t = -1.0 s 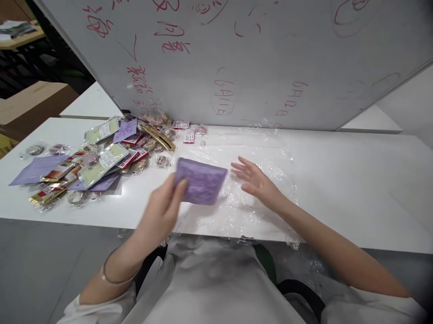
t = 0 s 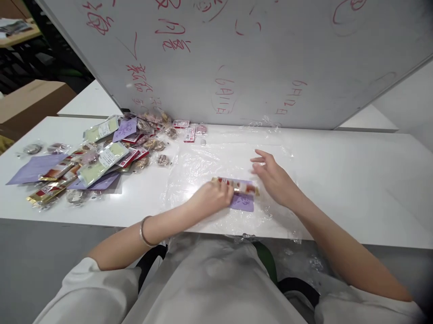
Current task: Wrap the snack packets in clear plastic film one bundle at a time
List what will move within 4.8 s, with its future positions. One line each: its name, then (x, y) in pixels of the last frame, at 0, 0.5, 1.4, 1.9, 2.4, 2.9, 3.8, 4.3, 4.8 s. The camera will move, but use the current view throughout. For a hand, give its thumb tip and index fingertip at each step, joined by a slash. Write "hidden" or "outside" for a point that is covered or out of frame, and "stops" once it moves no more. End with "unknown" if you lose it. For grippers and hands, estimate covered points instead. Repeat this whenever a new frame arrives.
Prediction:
large clear plastic film sheet: (230, 180) (230, 180) (230, 180) (231, 181) (236, 185) (240, 185) (239, 168) stops
purple snack packet: (240, 201) (231, 203) (230, 201) (235, 201) (235, 201) (235, 201) (235, 201) (242, 189) (240, 198)
gold and red stick packet: (237, 186) (226, 187) (227, 186) (236, 187) (236, 187) (236, 187) (236, 187) (242, 172) (238, 184)
left hand: (217, 188)/(221, 189) (179, 138)/(181, 135) (186, 132)/(182, 118) (157, 189)/(181, 184) (165, 196)/(184, 193) (182, 201)/(189, 193) (190, 170)/(186, 162) (236, 204)/(239, 172) (230, 188)/(228, 191)
right hand: (253, 166)/(250, 152) (235, 199)/(224, 182) (236, 198)/(226, 179) (307, 208)/(286, 197) (295, 206)/(285, 202) (294, 228)/(290, 202) (289, 178)/(292, 174) (238, 176)/(234, 170) (245, 185)/(254, 191)

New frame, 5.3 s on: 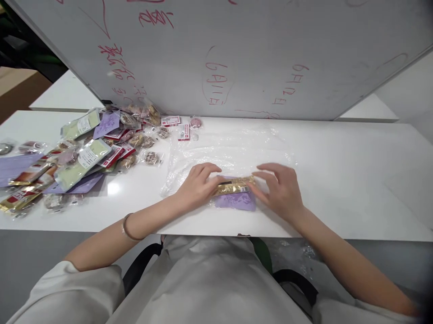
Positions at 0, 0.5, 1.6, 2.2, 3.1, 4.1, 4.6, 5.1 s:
large clear plastic film sheet: (230, 167) (233, 168) (228, 163) (228, 171) (226, 174) (194, 180) (201, 177) (233, 178)
purple snack packet: (235, 200) (237, 197) (234, 170) (233, 179) (239, 184) (217, 186) (214, 187) (235, 190)
gold and red stick packet: (234, 186) (233, 182) (213, 177) (228, 162) (216, 165) (209, 171) (210, 171) (212, 164)
left hand: (218, 186)/(225, 184) (204, 186)/(226, 180) (168, 169)/(166, 154) (165, 159)/(165, 161) (245, 191)/(253, 174) (172, 193)/(174, 205) (182, 172)/(180, 167) (237, 202)/(239, 181)
right hand: (249, 186)/(249, 178) (261, 197)/(244, 183) (287, 175)/(286, 155) (289, 164)/(286, 170) unknown

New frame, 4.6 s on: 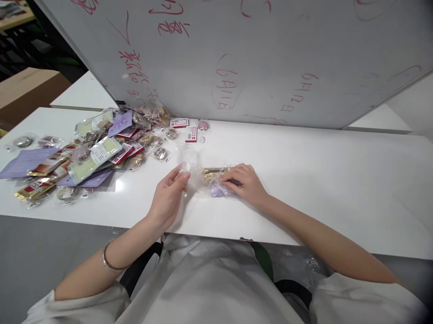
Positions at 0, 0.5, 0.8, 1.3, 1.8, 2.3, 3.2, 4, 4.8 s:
large clear plastic film sheet: (206, 178) (238, 181) (237, 184) (360, 161) (368, 135) (380, 132) (367, 123) stops
purple snack packet: (219, 189) (239, 193) (238, 189) (364, 160) (371, 136) (383, 133) (369, 122) stops
gold and red stick packet: (215, 173) (217, 166) (219, 164) (333, 144) (353, 129) (361, 130) hidden hidden hidden
clear film sheet with black marks: hidden hidden hidden outside outside outside outside (234, 184) (221, 183)
left hand: (189, 172)/(187, 167) (241, 205)/(244, 184) (228, 191)/(240, 181) (230, 169)/(230, 156) (233, 176)/(234, 167) (231, 174)/(232, 168) (236, 185)/(240, 179) (223, 191)/(228, 170) (173, 168)/(169, 157)
right hand: (224, 181)/(222, 184) (247, 180)/(242, 177) (249, 207)/(244, 172) (395, 163)/(371, 169) (392, 174)/outside (372, 144)/(381, 139) (384, 176)/(394, 178) (232, 188)/(225, 168) (224, 182)/(222, 162)

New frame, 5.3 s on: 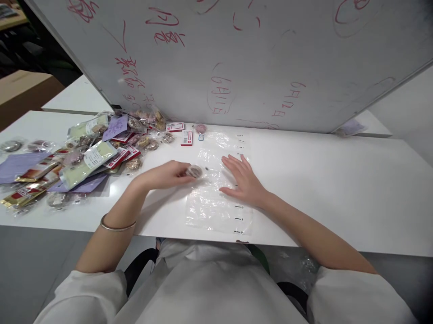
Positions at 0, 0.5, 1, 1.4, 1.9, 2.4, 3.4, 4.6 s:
clear film sheet with black marks: (220, 184) (223, 177) (223, 177) (223, 177) (223, 177) (223, 177) (228, 172) (225, 160)
round brown snack in clear wrapper: (195, 171) (215, 185) (223, 184) (227, 185) (230, 173) (238, 175) (229, 183) hidden
small red and white packet: (187, 138) (187, 138) (188, 136) (199, 161) (222, 193) (221, 190) (221, 190) (227, 188)
left hand: (196, 180)/(188, 182) (213, 197)/(215, 188) (194, 137)/(181, 133) (201, 167)/(193, 156) (222, 200)/(220, 189) (221, 198)/(219, 186) (209, 204)/(221, 185) (228, 190)/(234, 181)
right hand: (218, 192)/(217, 162) (221, 198)/(215, 193) (222, 199)/(223, 176) (227, 192)/(225, 179) (247, 188)/(241, 168) (231, 184)/(228, 171) (240, 206)/(229, 191) (237, 177)/(236, 169)

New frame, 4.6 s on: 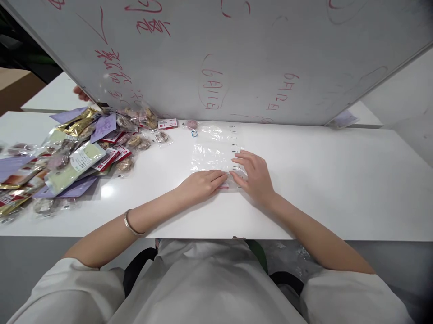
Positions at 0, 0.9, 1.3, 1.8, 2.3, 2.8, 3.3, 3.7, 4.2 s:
clear film sheet with black marks: (218, 157) (217, 167) (220, 164) (217, 170) (217, 174) (206, 178) (179, 174) (176, 174) (177, 166)
round brown snack in clear wrapper: hidden (234, 182) (233, 178) (233, 174) (232, 169) hidden hidden hidden hidden
small red and white packet: (222, 185) (214, 183) (213, 184) (213, 182) (210, 175) (209, 176) hidden hidden hidden
left hand: (223, 187)/(228, 178) (206, 181)/(211, 176) (201, 188)/(215, 181) (208, 193)/(216, 181) (203, 173)/(204, 167) (198, 184)/(209, 173) (180, 167)/(182, 167) (178, 181)/(183, 168) (172, 174)/(175, 156)
right hand: (232, 174)/(230, 166) (229, 180)/(230, 177) (228, 190)/(219, 184) (222, 193)/(219, 181) (227, 172)/(233, 165) (224, 181)/(215, 172) (194, 170)/(195, 162) (203, 174)/(190, 161) (204, 164)/(195, 151)

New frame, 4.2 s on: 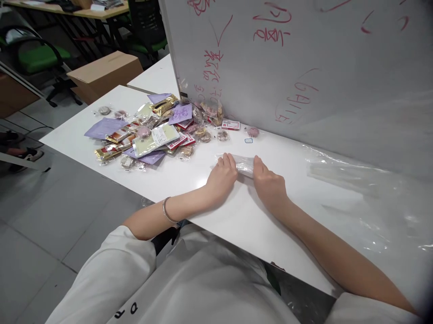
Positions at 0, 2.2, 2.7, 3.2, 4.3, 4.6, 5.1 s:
plain clear plastic film sheet: hidden hidden (382, 187) (282, 187) (284, 186) (279, 195) (279, 195)
round brown snack in clear wrapper: (222, 135) (222, 135) (222, 135) hidden (220, 134) (223, 147) (261, 182)
round pink snack in clear wrapper: (253, 131) (253, 131) (253, 131) (253, 131) (253, 131) (253, 131) (265, 148)
left hand: (225, 171)/(231, 155) (268, 168)/(271, 174) (269, 178)/(268, 173) (243, 136)/(261, 156) (227, 143)/(229, 141) (220, 150)/(226, 149) (257, 194)/(274, 197)

